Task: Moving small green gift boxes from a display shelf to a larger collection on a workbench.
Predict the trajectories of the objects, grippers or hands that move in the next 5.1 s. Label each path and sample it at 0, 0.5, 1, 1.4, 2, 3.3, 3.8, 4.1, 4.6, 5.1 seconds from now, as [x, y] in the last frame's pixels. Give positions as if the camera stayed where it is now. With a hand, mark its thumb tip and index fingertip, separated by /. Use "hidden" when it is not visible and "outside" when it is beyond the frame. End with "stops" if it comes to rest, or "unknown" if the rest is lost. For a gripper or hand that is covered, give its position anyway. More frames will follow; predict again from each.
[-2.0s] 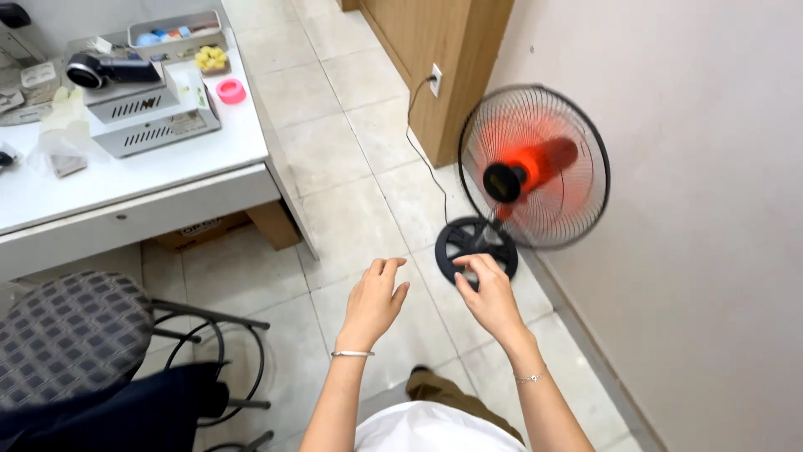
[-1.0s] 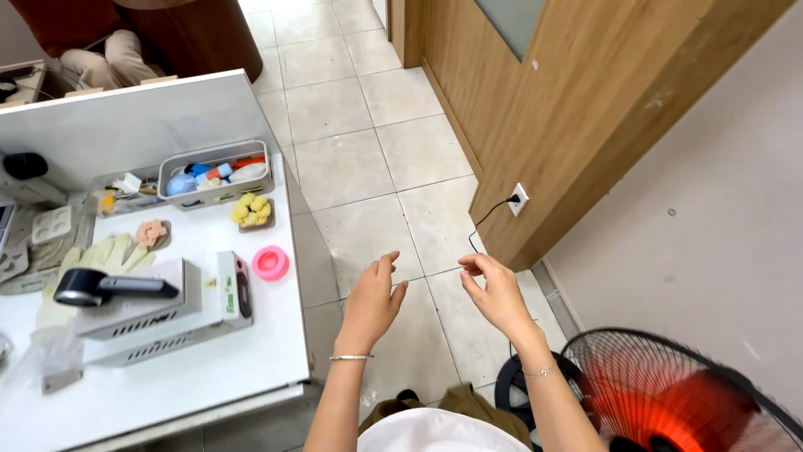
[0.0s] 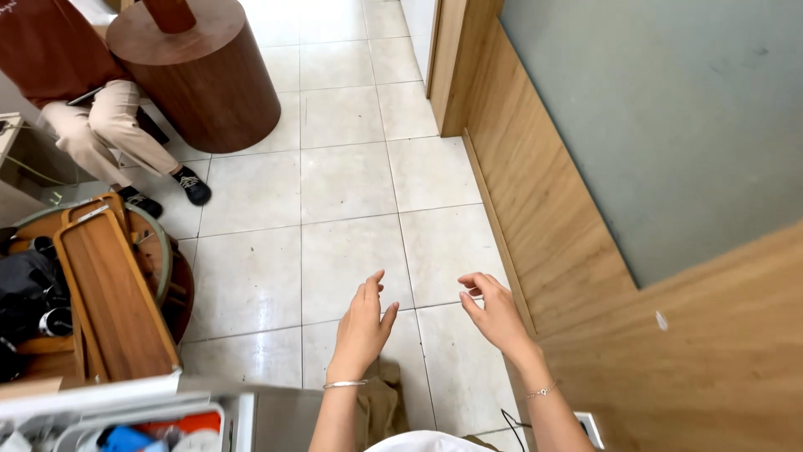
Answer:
left hand: [395, 303]/[381, 273] [366, 119]/[351, 89] [372, 37]/[354, 7] outside outside outside outside outside outside outside
right hand: [461, 293]/[460, 283] [423, 116]/[431, 97] [416, 27]/[419, 19] outside outside outside outside outside outside outside

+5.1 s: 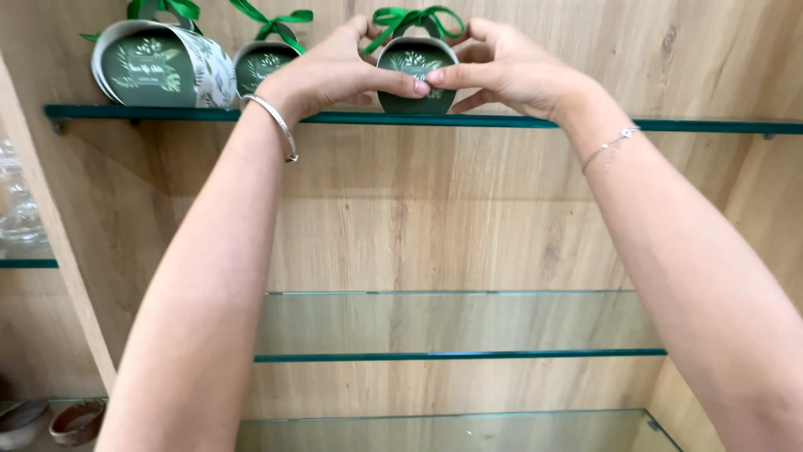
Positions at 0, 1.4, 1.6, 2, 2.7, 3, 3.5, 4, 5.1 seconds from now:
small green gift box with ribbon: [417, 74] outside outside outside outside outside outside outside outside
left hand: [420, 94]/[402, 35] outside outside outside outside outside outside outside outside
right hand: [437, 81]/[431, 42] outside outside outside outside unknown

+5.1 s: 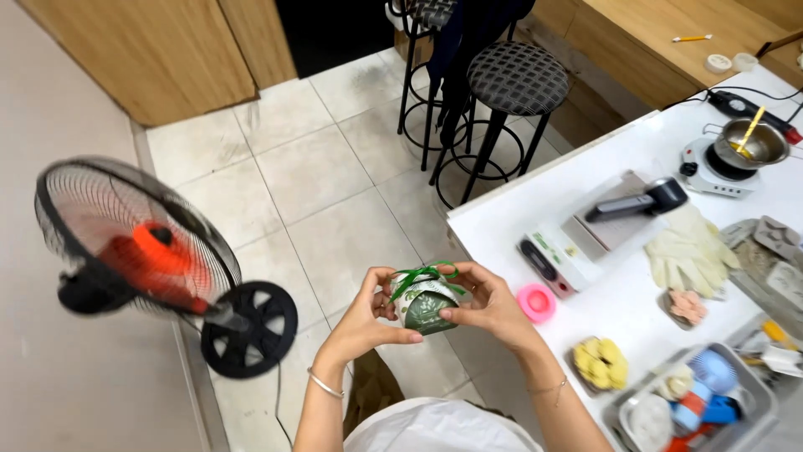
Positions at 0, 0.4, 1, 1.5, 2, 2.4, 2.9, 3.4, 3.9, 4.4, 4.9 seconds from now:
small green gift box with ribbon: [425, 303] [357, 178] [327, 34] outside outside outside outside outside outside outside outside
left hand: [417, 340]/[397, 279] [347, 201]/[340, 160] [318, 39]/[316, 27] outside outside outside outside outside outside outside outside
right hand: [443, 316]/[439, 272] [369, 184]/[372, 156] [336, 35]/[336, 19] outside outside outside outside outside outside outside outside

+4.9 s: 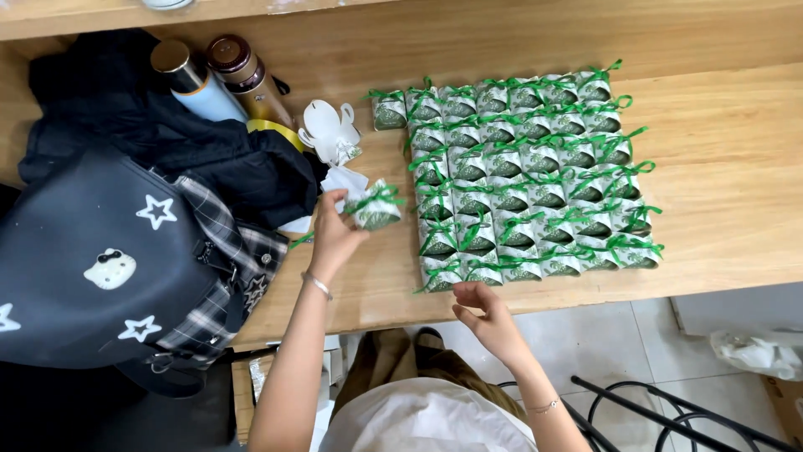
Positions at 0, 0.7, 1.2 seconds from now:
small green gift box with ribbon: [374, 208] [396, 141] [402, 152]
left hand: [367, 230]/[345, 191] [392, 164]/[377, 127] [398, 170]/[384, 134]
right hand: [455, 308]/[455, 289] [453, 291]/[452, 277] [446, 291]/[448, 278]

